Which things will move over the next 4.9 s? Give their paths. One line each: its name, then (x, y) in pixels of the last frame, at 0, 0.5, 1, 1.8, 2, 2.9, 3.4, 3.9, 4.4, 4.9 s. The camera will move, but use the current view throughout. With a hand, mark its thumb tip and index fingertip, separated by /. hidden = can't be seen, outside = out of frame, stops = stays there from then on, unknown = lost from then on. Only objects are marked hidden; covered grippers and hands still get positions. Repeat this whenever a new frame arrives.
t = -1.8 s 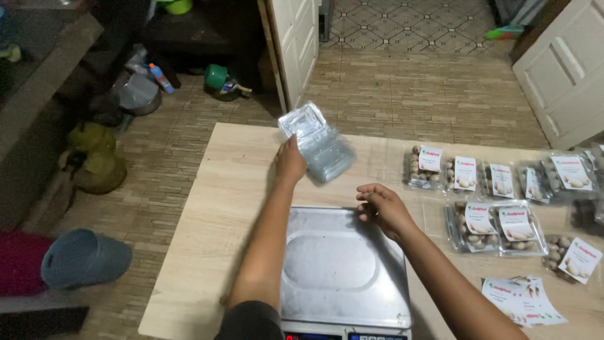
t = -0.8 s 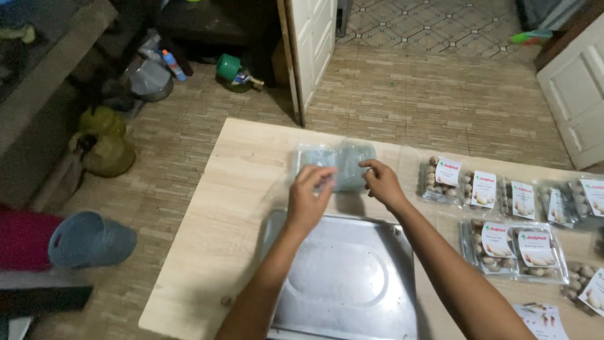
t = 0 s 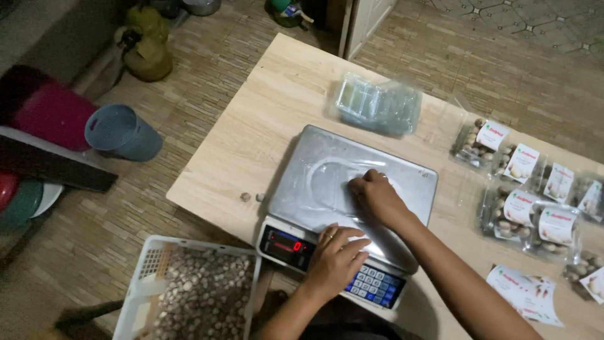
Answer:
handful of garlic bulbs: hidden hidden hidden hidden (225, 301) (211, 322) (223, 303) (348, 179) (356, 176) (358, 184)
left hand: (367, 249)/(369, 242) (254, 321)/(257, 311) (224, 330)/(223, 325) (215, 310)/(216, 320) (224, 306)/(226, 309) (211, 324)/(207, 312) (211, 326)/(214, 328) (212, 332)/outside (208, 323)/(212, 333) (211, 328)/(213, 337)
right hand: (362, 195)/(353, 191) (365, 170)/(363, 154) (221, 300)/(222, 293) (226, 298)/(236, 282) (229, 296)/(240, 288) (207, 307)/(208, 303) (216, 295)/(213, 292) (349, 178)/(340, 170) (360, 168)/(353, 159) (370, 163)/(370, 157)

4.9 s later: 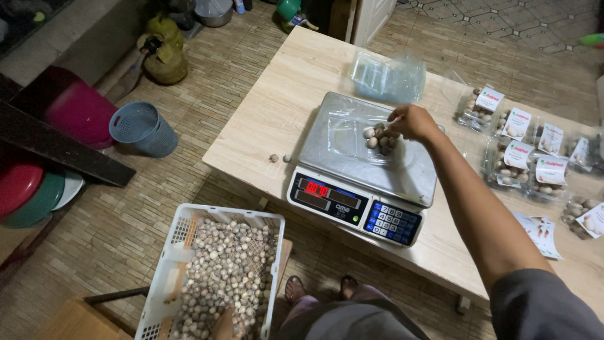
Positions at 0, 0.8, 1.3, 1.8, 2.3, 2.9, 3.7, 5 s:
left hand: (234, 303)/(236, 314) (233, 306)/(238, 313) (235, 300)/(240, 307) (232, 299)/(235, 308) (278, 264)/(275, 262) (369, 254)/(352, 249) (371, 151)/(368, 142) (241, 268)/(246, 263)
right hand: (389, 127)/(388, 123) (447, 102)/(438, 90) (399, 122)/(398, 116) (396, 120)/(397, 113) (303, 242)/(289, 259) (340, 238)/(329, 244) (383, 145)/(382, 144) (441, 148)/(442, 151)

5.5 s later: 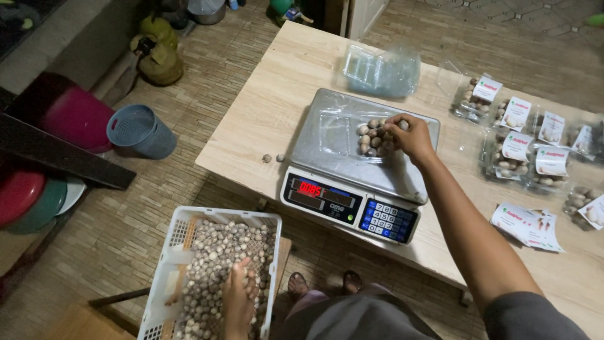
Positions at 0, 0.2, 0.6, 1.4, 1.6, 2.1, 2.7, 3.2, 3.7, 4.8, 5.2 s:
small round garlic bulb: hidden hidden hidden (463, 169) (448, 165) (401, 154) (412, 151) (411, 154) (426, 203) (390, 159) (380, 131)
left hand: (235, 264)/(248, 257) (248, 268)/(247, 256) (251, 250)/(253, 243) (283, 154)/(278, 153) (269, 145)/(266, 144) (308, 144)/(308, 130) (370, 151)/(377, 142) (366, 149)/(371, 149) (307, 198)/(313, 201) (359, 260)/(365, 258) (315, 278)/(322, 274)
right hand: (385, 125)/(386, 126) (375, 116)/(374, 113) (374, 127)/(366, 125) (466, 177)/(469, 164) (454, 165)/(453, 163) (400, 156)/(404, 147) (411, 156)/(413, 145) (411, 157)/(412, 147) (428, 204)/(423, 195) (388, 162)/(386, 154) (381, 128)/(375, 124)

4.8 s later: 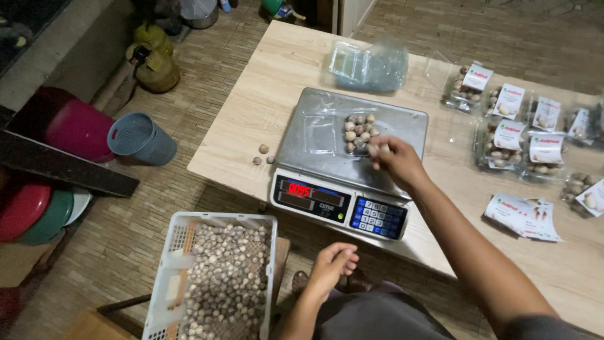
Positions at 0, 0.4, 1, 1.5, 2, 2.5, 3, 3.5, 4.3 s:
small round garlic bulb: (374, 149) (365, 122) hidden hidden hidden hidden hidden hidden hidden
left hand: (349, 251)/(356, 249) (308, 271)/(314, 267) (304, 262)/(314, 260) (277, 254)/(282, 245) (248, 268)/(255, 274) (239, 258)/(248, 258) (242, 243)/(245, 253) (239, 266)/(226, 270) (347, 216)/(346, 225)
right hand: (372, 152)/(370, 145) (366, 119)/(360, 115) (360, 176)/(352, 176) (297, 261)/(291, 250) (299, 254)/(298, 247) (367, 127)/(359, 116) (375, 115)/(370, 110) (458, 146)/(456, 142) (555, 239)/(557, 231)

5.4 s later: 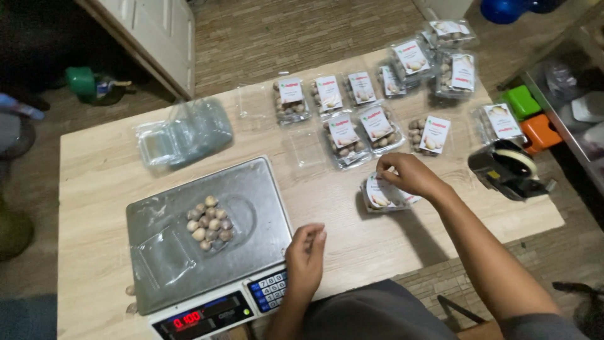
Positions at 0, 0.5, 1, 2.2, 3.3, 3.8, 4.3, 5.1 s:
clear plastic clamshell container: (189, 242) (189, 242) (189, 242) (189, 242) (191, 236) (199, 231) (210, 222) (223, 220)
white printed product label: (385, 189) (275, 225) (221, 200) (277, 193) (221, 212) (215, 216) (216, 214) (222, 214)
left hand: (323, 234)/(325, 227) (282, 235)/(281, 227) (198, 225)/(194, 212) (226, 205)/(228, 208) (165, 250)/(144, 245) (170, 223)/(172, 209) (216, 216)/(205, 200) (225, 217)/(212, 200)
right hand: (382, 174)/(382, 178) (279, 209)/(282, 211) (228, 189)/(229, 183) (285, 183)/(285, 178) (232, 213)/(225, 202) (224, 228)/(220, 217) (228, 208)/(222, 195) (240, 204)/(246, 206)

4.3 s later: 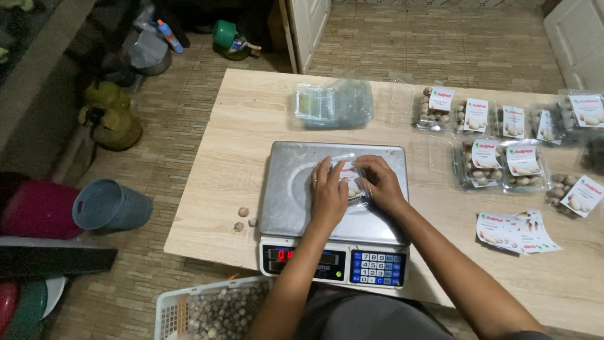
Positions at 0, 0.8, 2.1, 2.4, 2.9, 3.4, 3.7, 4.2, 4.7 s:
clear plastic clamshell container: (345, 181) (348, 186) (560, 268) (584, 276) (576, 261) (589, 255) stops
white printed product label: (347, 178) (345, 181) (564, 267) (588, 275) (580, 261) (597, 258) stops
handful of garlic bulbs: hidden hidden (555, 264) (579, 271) (571, 257) (584, 252) stops
left hand: (345, 180)/(342, 161) (350, 184)/(345, 165) (458, 242)/(455, 234) (450, 246)/(446, 239) (436, 249)/(436, 244) (409, 201)/(412, 198) (310, 111)/(311, 113) (296, 106)/(298, 107) (289, 91)/(287, 78)
right hand: (355, 178)/(356, 164) (360, 179)/(361, 184) (577, 285)/(577, 289) (597, 289)/(600, 294) (589, 278)/(586, 283) outside (556, 251)/(557, 247) (530, 267)/(532, 262) (477, 223)/(478, 215)

